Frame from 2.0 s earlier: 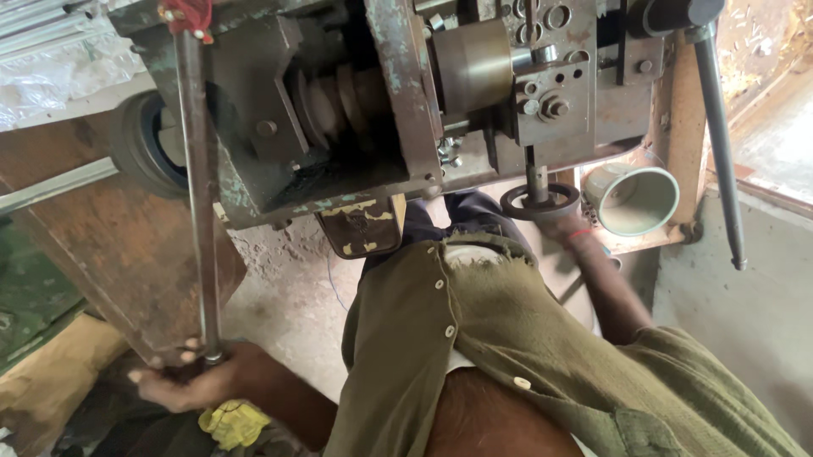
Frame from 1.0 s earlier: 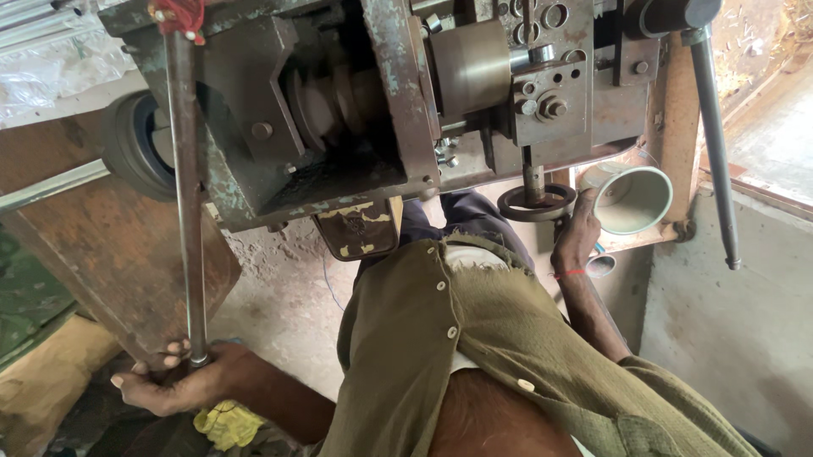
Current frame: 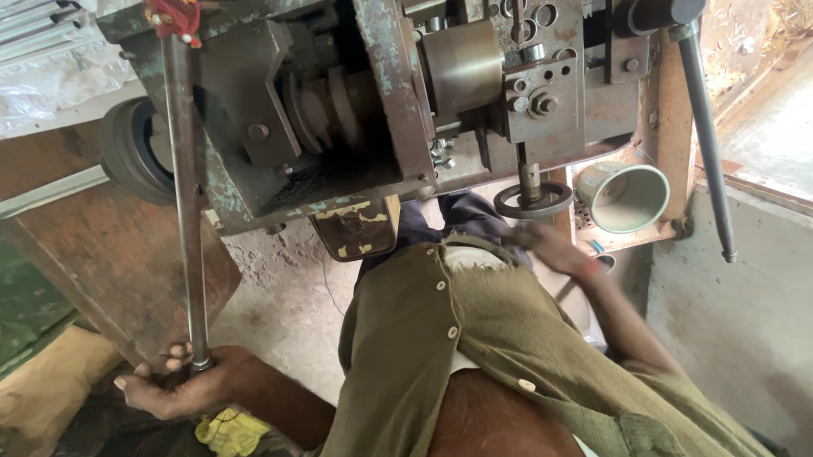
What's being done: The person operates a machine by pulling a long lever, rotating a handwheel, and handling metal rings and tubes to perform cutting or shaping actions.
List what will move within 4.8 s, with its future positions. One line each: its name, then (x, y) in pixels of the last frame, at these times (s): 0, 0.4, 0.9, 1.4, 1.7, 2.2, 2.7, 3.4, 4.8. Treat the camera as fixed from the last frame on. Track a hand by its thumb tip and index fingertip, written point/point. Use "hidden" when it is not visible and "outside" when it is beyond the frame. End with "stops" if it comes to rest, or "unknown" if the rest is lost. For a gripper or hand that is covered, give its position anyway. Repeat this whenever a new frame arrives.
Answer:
left hand: (113, 391)/(140, 370) (169, 353)/(133, 378) (120, 391)/(142, 367) (118, 389)/(145, 369) (124, 389)/(147, 368) (133, 384)/(111, 361) (111, 393)/(141, 368) (121, 393)/(142, 373) (141, 387)/(159, 365)
right hand: (518, 236)/(513, 238) (503, 210)/(503, 199) (514, 224)/(510, 228) (593, 190)/(555, 198) (569, 197)/(546, 219) (549, 225)/(535, 231) (495, 216)/(497, 209) (592, 194)/(552, 194) (534, 208)/(526, 202)

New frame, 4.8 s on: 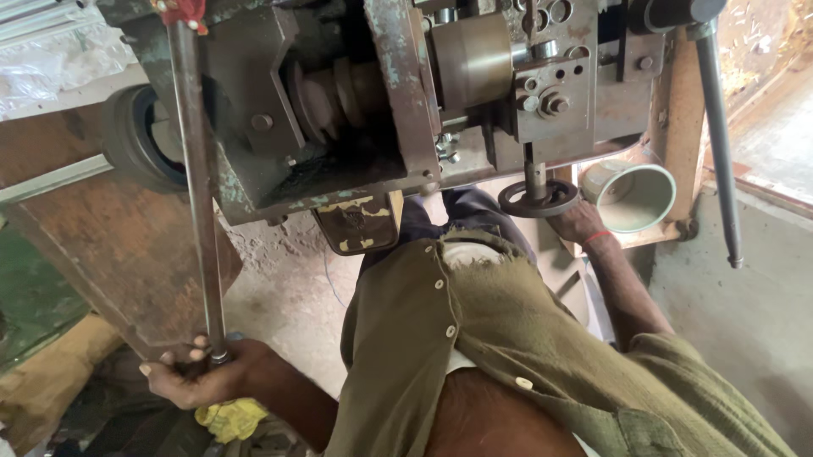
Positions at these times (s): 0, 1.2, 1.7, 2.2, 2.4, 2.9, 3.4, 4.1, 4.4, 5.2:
long metal lever with red cloth: (201, 188) (216, 194) (235, 190) (201, 189) (200, 191) (193, 192) (191, 190) (191, 185) (195, 186) (189, 190)
left hand: (146, 379)/(163, 357) (210, 345)/(158, 390) (251, 345)/(220, 364) (178, 349)/(129, 390) (165, 359)/(123, 376) (124, 388)/(115, 366) (165, 341)/(126, 369) (161, 359)/(118, 368) (195, 350)/(143, 377) (172, 345)/(133, 376)
right hand: (539, 205)/(531, 199) (544, 200)/(543, 197) (541, 200)/(540, 193) (505, 217)/(505, 224) (566, 214)/(555, 212) (587, 193)/(554, 195) (603, 186)/(565, 207) (560, 197)/(551, 192) (528, 212)/(522, 209) (511, 222)/(508, 227)

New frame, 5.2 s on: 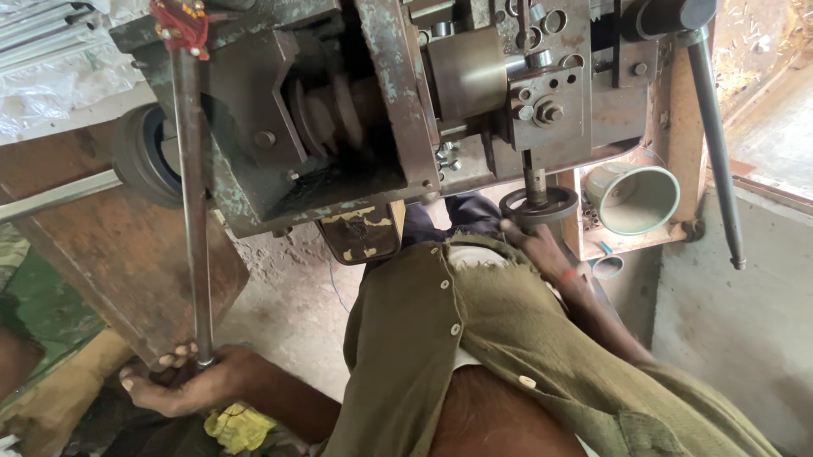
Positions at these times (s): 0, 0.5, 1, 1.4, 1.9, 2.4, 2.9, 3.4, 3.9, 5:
left hand: (179, 352)/(142, 382) (150, 381)/(110, 368) (168, 362)/(123, 377) (134, 396)/(139, 357) (176, 365)/(132, 381) (174, 352)/(125, 381) (182, 340)/(125, 380) (176, 368)/(134, 383) (195, 346)/(144, 393) (141, 393)/(154, 363)
right hand: (513, 225)/(510, 231) (598, 192)/(562, 205) (513, 216)/(515, 213) (533, 239)/(518, 241) (508, 228)/(500, 218) (548, 203)/(532, 222) (607, 191)/(565, 215) (503, 215)/(508, 210) (524, 205)/(520, 202) (601, 188)/(558, 194)

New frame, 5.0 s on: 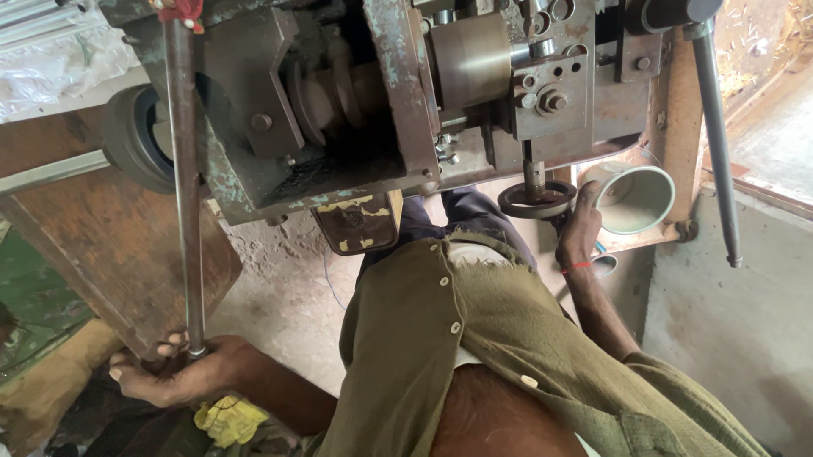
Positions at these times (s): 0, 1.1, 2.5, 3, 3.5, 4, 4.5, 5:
left hand: (127, 383)/(141, 353) (173, 345)/(130, 368) (173, 355)/(125, 376) (166, 340)/(117, 373) (179, 344)/(141, 374) (161, 351)/(112, 368) (171, 352)/(127, 370) (179, 339)/(126, 373)
right hand: (599, 184)/(555, 190) (534, 204)/(527, 197) (599, 186)/(558, 199) (557, 202)/(546, 206) (522, 205)/(519, 197) (508, 220)/(506, 216) (596, 189)/(555, 196) (544, 209)/(532, 219)

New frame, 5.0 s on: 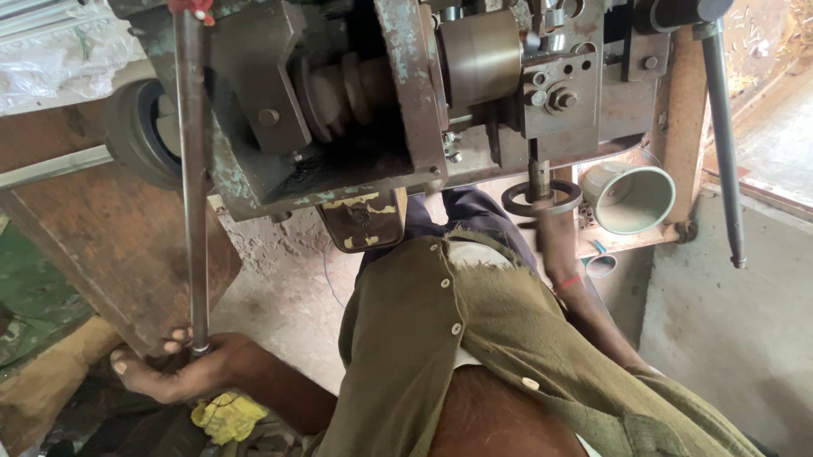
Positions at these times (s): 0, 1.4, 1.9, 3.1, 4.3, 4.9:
left hand: (174, 332)/(120, 367) (172, 334)/(115, 367) (166, 345)/(116, 365) (180, 336)/(125, 370) (178, 335)/(122, 369) (159, 348)/(112, 364)
right hand: (544, 204)/(531, 215) (527, 208)/(516, 218) (599, 185)/(555, 195) (530, 204)/(522, 200) (604, 185)/(557, 200) (561, 204)/(551, 206)

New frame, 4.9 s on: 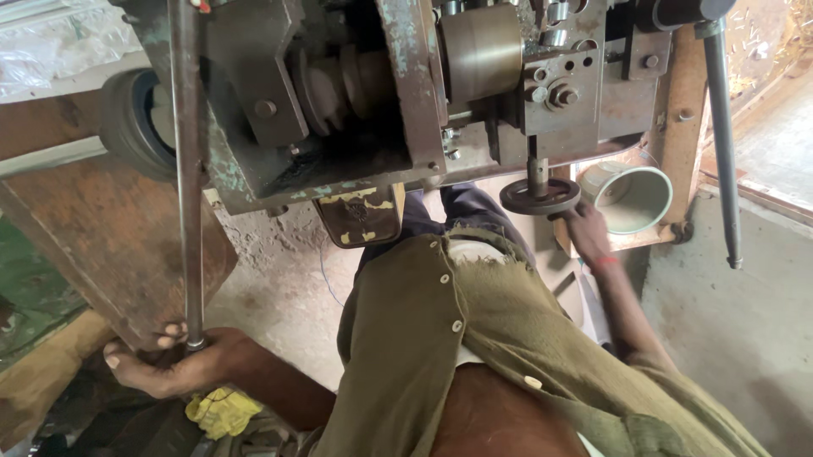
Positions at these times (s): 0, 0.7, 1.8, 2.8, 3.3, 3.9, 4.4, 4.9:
left hand: (154, 342)/(105, 358) (123, 365)/(98, 344) (156, 346)/(104, 364) (118, 372)/(104, 362) (160, 327)/(110, 364) (157, 338)/(111, 359) (165, 324)/(114, 361) (183, 335)/(132, 373)
right hand: (560, 202)/(550, 204) (532, 219)/(526, 215) (590, 189)/(558, 192) (499, 199)/(499, 196) (521, 208)/(519, 220) (602, 183)/(558, 190) (514, 198)/(511, 194) (533, 200)/(529, 194)

